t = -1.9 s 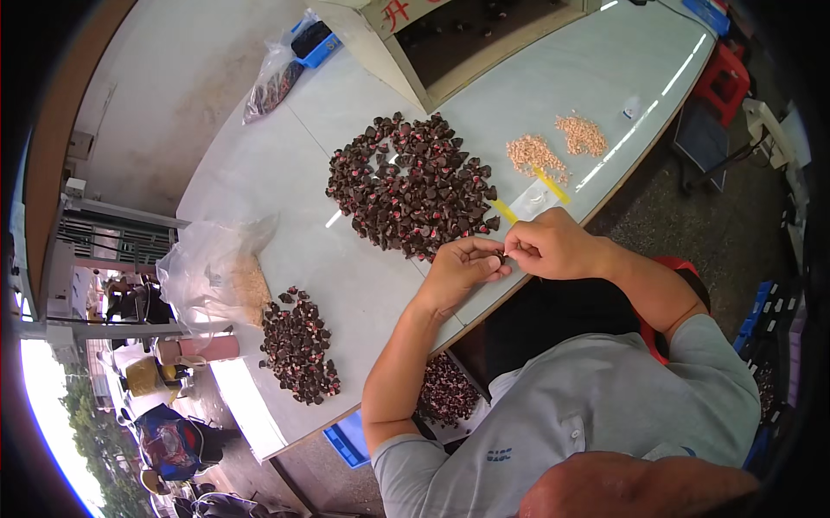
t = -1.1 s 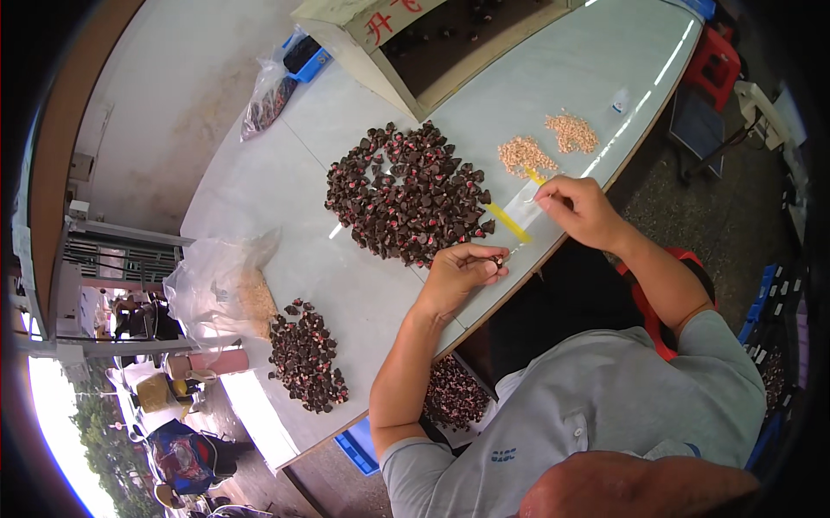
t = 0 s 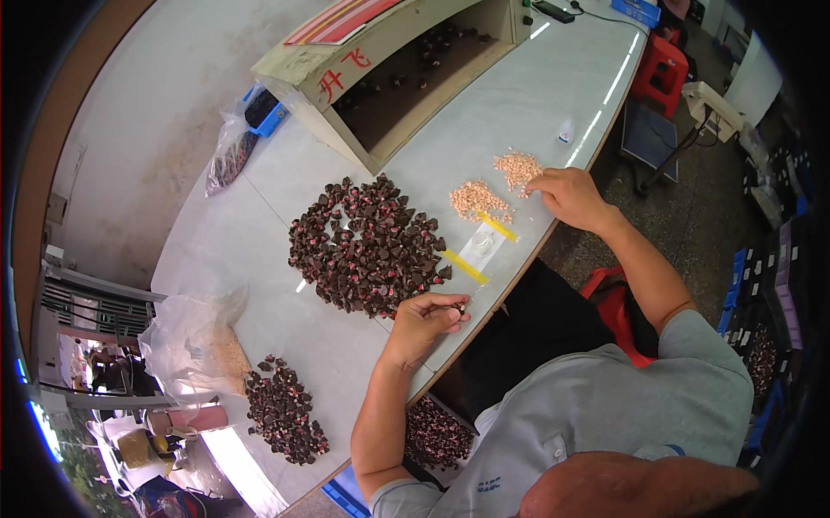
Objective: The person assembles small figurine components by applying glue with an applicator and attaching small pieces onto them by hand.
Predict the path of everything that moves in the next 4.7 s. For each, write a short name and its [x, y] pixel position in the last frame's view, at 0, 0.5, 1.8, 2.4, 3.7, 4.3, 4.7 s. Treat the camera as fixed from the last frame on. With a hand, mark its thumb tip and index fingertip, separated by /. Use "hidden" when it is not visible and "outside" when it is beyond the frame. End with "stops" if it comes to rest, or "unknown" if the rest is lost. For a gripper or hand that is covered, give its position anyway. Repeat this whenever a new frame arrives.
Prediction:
small dark brown figurine: [462, 308] [463, 309] [462, 311] [467, 308] [464, 305] [458, 305] [420, 293]
thin glue applicator stick: [529, 187] [527, 194] [463, 302] [474, 274] [462, 299] hidden hidden
left hand: [457, 312]/[460, 297] [458, 312]/[461, 298] [458, 303]/[460, 303] [463, 305]/[467, 299] [457, 303]/[463, 293] [452, 303]/[458, 295] [412, 297]/[414, 284]
right hand: [546, 191]/[532, 190] [531, 196]/[536, 195] [470, 300]/[473, 296] [486, 270]/[487, 267] [469, 296]/[471, 291] [473, 270]/[477, 259] [499, 218]/[498, 211]

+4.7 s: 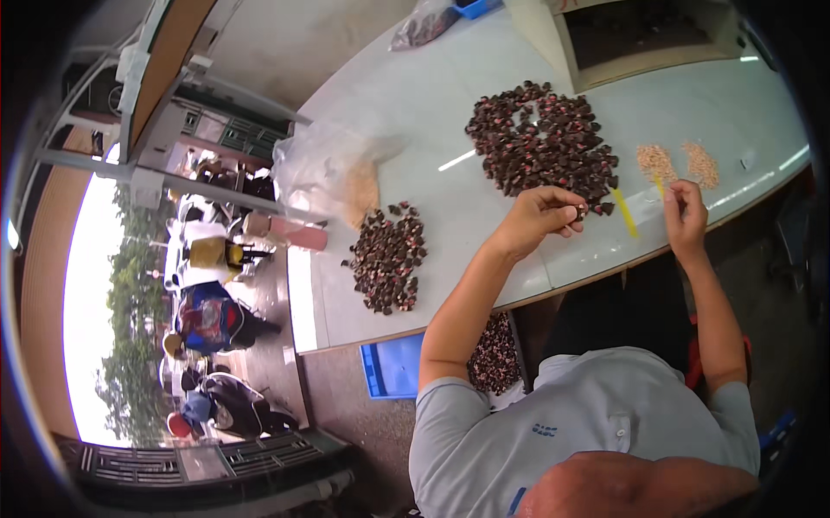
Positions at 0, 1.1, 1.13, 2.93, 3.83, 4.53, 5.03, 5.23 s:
small dark brown figurine: hidden [519, 200] [517, 201] [604, 251] [605, 258] [604, 252] [607, 247] [609, 246]
thin glue applicator stick: hidden hidden hidden [621, 240] [612, 250] [637, 226] [628, 231] [624, 232]
left hand: [572, 209]/[577, 201] [529, 203]/[521, 192] [527, 203]/[519, 194] [607, 243]/[611, 244] [608, 250]/[609, 254] [608, 253]/[613, 248] [610, 250]/[616, 242] [609, 246]/[615, 239]
right hand: [668, 191]/[671, 185] [663, 193]/[666, 191] [663, 193]/[666, 191] [631, 236]/[636, 234] [619, 254]/[623, 250] [650, 227]/[653, 224] [663, 199]/[670, 199] [664, 199]/[670, 198]

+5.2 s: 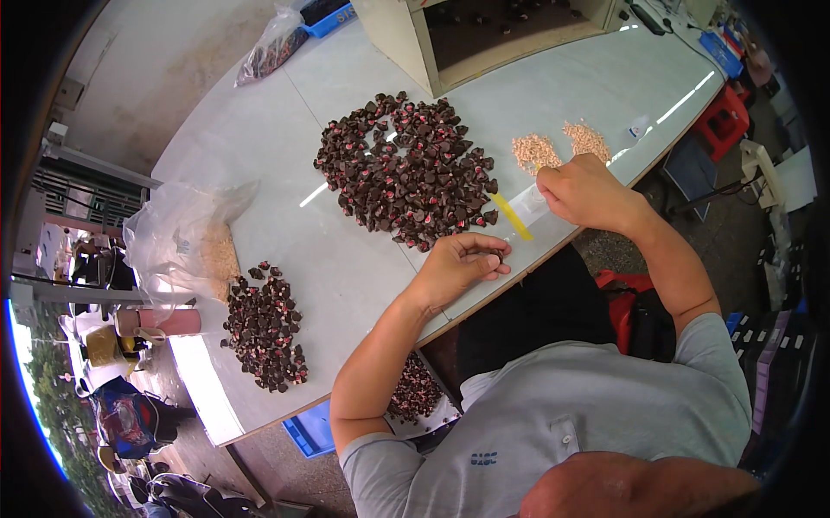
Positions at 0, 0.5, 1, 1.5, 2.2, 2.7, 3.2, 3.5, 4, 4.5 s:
thin glue applicator stick: [515, 240] [505, 248] [560, 200] [600, 163] [575, 167] [547, 206] [506, 258] [500, 260] [504, 260] [531, 222]
left hand: [500, 257]/[504, 246] [495, 255]/[500, 243] [493, 258]/[498, 246] [490, 259]/[497, 246] [491, 261]/[497, 248] [495, 260]/[499, 249] [501, 265]/[504, 263] [501, 265]/[504, 265] [502, 264]/[503, 265] [503, 266]/[508, 258]
right hand: [552, 191]/[558, 189] [516, 249]/[518, 245] [508, 256]/[513, 253] [601, 167]/[599, 165] [582, 169]/[582, 167] [579, 172]/[581, 170] [515, 259]/[517, 255] [510, 264]/[509, 259] [514, 261]/[516, 257] [545, 217]/[547, 214]

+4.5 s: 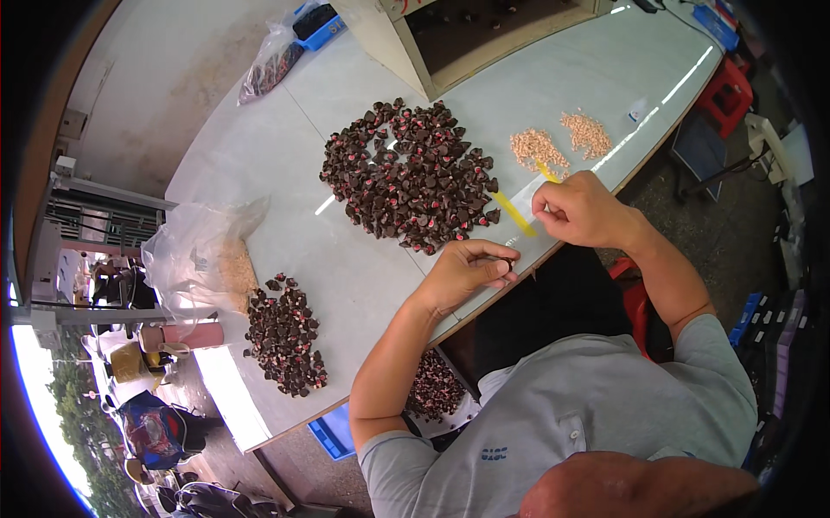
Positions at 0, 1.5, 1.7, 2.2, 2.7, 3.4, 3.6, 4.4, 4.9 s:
small dark brown figurine: [510, 264] [503, 258] [503, 261] [494, 255] [335, 280] hidden hidden hidden hidden
small dark brown figurine: hidden hidden hidden hidden hidden hidden [399, 244] [392, 257] [392, 262]
thin glue applicator stick: [533, 219] hidden hidden [569, 161] hidden hidden hidden hidden [568, 168]
left hand: [509, 264]/[514, 256] [498, 254]/[506, 248] [498, 258]/[506, 252] [489, 253]/[499, 245] [343, 282]/[328, 263] [407, 255]/[399, 239] [410, 248]/[401, 237] [393, 262]/[391, 250] [402, 265]/[398, 249]
right hand: [547, 213]/[548, 210] [509, 247]/[516, 233] [503, 252]/[508, 230] [570, 165]/[571, 165] [571, 164]/[569, 161] [563, 168]/[564, 165] [564, 168]/[565, 166] [566, 169]/[567, 168] [575, 169]/[574, 167]

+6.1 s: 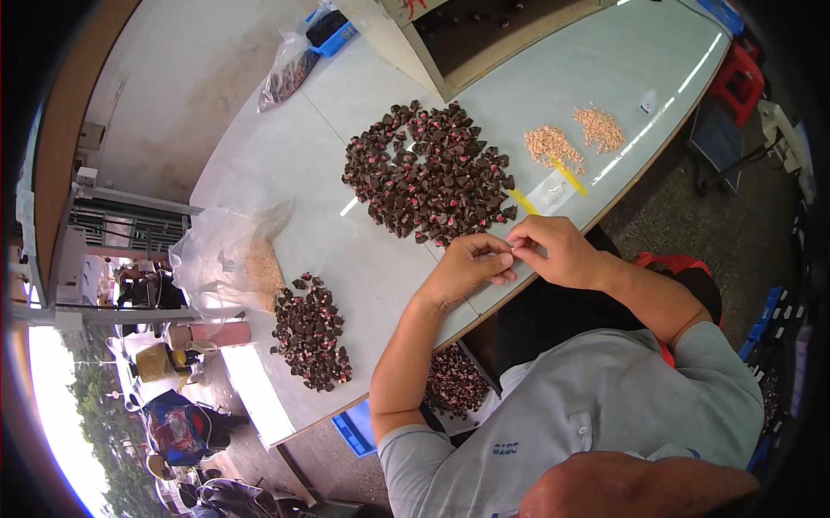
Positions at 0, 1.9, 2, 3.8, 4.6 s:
thin glue applicator stick: [511, 249] hidden hidden [601, 155] [545, 229]
right hand: [518, 250]/[517, 239] [567, 181]/[573, 180] [566, 183]/[570, 183] [608, 158]/[608, 152] [554, 225]/[556, 216]

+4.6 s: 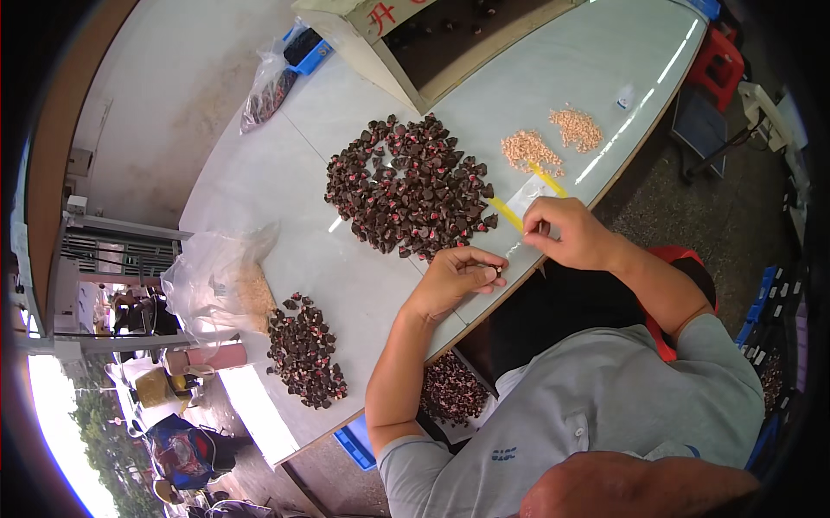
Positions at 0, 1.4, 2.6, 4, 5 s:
small dark brown figurine: [498, 271] [503, 267] [498, 260] [484, 266] [322, 320]
thin glue applicator stick: [527, 236] [507, 257] [501, 252] hidden hidden
left hand: [495, 271]/[500, 261] [502, 268]/[505, 263] [491, 260]/[499, 252] [481, 264]/[488, 255] [330, 312]/[316, 300]
right hand: [536, 231]/[537, 222] [516, 259]/[519, 253] [511, 247]/[515, 243] [565, 156]/[569, 158] [560, 155]/[563, 157]

